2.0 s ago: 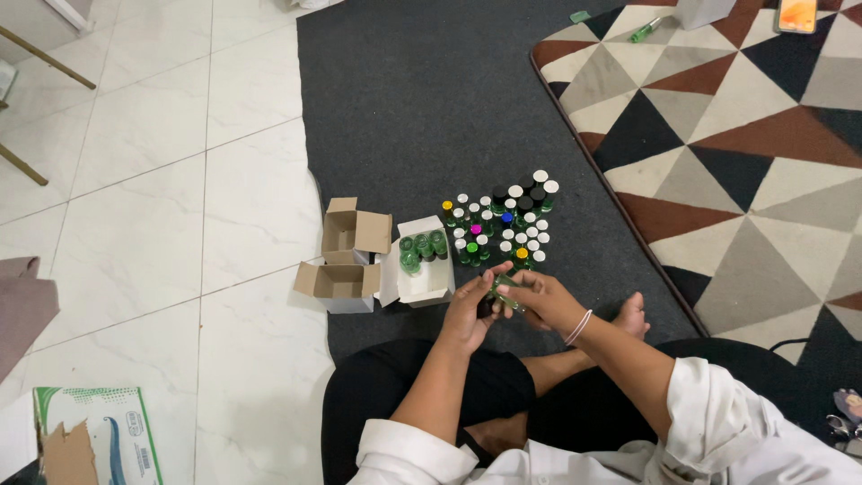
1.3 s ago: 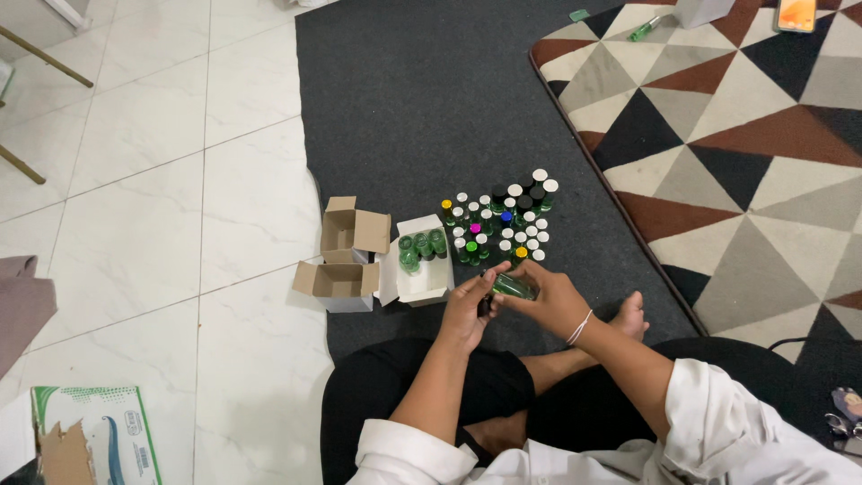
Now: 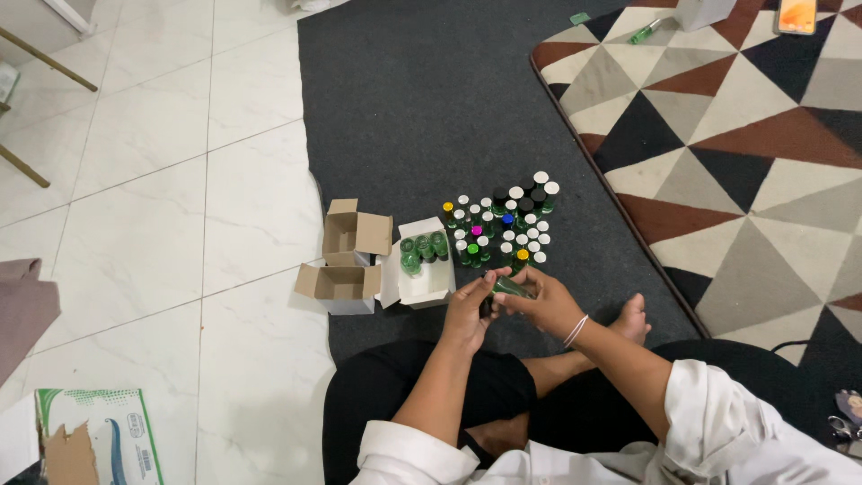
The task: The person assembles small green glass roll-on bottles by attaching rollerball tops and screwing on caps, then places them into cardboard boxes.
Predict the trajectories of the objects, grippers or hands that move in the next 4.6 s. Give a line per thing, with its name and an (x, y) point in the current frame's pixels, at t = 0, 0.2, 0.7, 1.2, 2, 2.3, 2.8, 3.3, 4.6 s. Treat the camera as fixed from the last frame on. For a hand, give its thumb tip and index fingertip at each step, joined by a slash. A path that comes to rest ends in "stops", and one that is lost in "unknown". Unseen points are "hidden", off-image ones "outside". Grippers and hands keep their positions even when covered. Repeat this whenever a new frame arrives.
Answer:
green glass roll-on bottle: (512, 287) (516, 288) (515, 288) (513, 286) (511, 288) (512, 288) (522, 272) (521, 272) (510, 291)
black bottle cap: (485, 307) (488, 309) (487, 308) (488, 308) (487, 308) (486, 309) (477, 297) (486, 284) (492, 279)
left hand: (495, 272)/(501, 270) (499, 271)/(505, 271) (496, 272)/(501, 272) (496, 270)/(504, 270) (495, 274)/(503, 271) (495, 273)/(504, 270) (465, 263)/(488, 256) (482, 288)/(485, 267) (487, 274)/(489, 279)
right hand: (499, 298)/(506, 287) (501, 302)/(517, 282) (500, 306)/(514, 284) (500, 300)/(511, 283) (499, 302)/(507, 287) (498, 302)/(503, 288) (511, 280)/(524, 270) (510, 281)/(522, 272) (501, 303)/(514, 305)

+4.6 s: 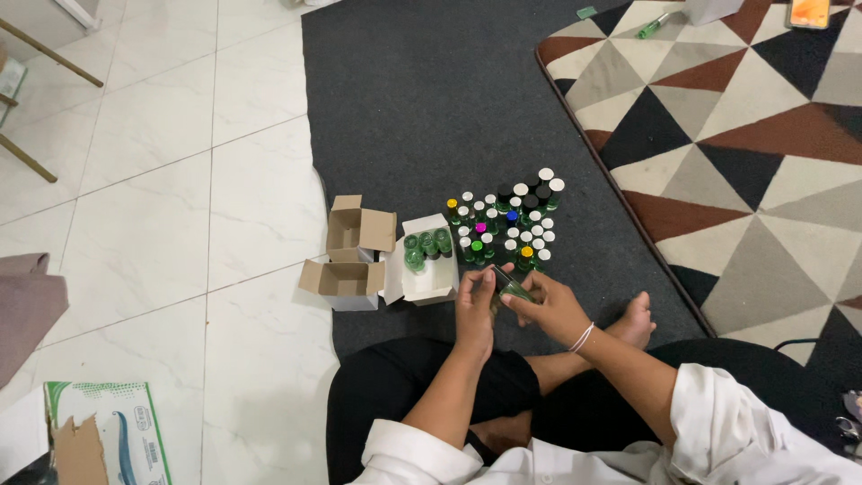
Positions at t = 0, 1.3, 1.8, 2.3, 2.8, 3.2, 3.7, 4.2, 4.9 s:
green glass roll-on bottle: (513, 287) (437, 241) (429, 252) (429, 252) (428, 254) stops
black bottle cap: (496, 275) (464, 244) hidden hidden hidden hidden hidden hidden hidden
left hand: (490, 270)/(492, 276) (426, 243)/(427, 225) (437, 263)/(428, 247) (431, 259)/(428, 248) (436, 259)/(431, 252) (453, 252)/(471, 257) (518, 302)/(548, 335) (485, 276)/(499, 263) (504, 297)/(520, 298)
right hand: (504, 300)/(517, 301) (508, 291)/(516, 273) (508, 294)/(505, 289) (505, 296)/(501, 294) (504, 298)/(502, 294) (496, 335)/(527, 360) (492, 339)/(492, 319) (497, 243)/(494, 272) (561, 209)/(553, 185)

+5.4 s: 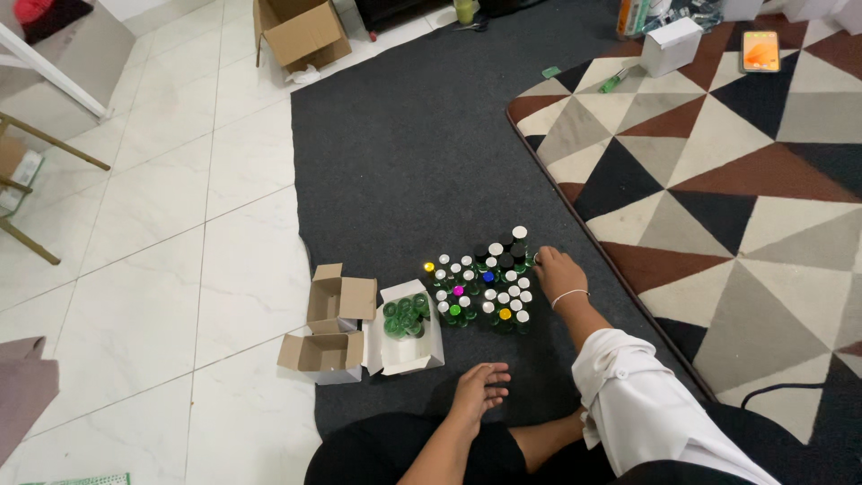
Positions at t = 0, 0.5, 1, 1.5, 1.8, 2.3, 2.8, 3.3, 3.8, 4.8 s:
green glass bottle with silver cap: (536, 263) (549, 265) (562, 295) (554, 349) (535, 374) (484, 390) (480, 383) (482, 381) stops
left hand: (490, 365)/(507, 368) (484, 365)/(502, 365) (479, 367)/(490, 361) (483, 366)/(496, 358) (485, 363)/(506, 357) (477, 354)/(482, 353) (476, 347)/(477, 359) (471, 345)/(486, 349) (482, 352)/(481, 364) (485, 352)/(483, 363)
right hand: (536, 269)/(541, 263) (555, 248)/(573, 237) (564, 257)/(553, 271) (557, 326)/(534, 310) (533, 355)/(525, 338) (475, 390)/(485, 350) (476, 384)/(483, 362) (481, 376)/(481, 360) stops

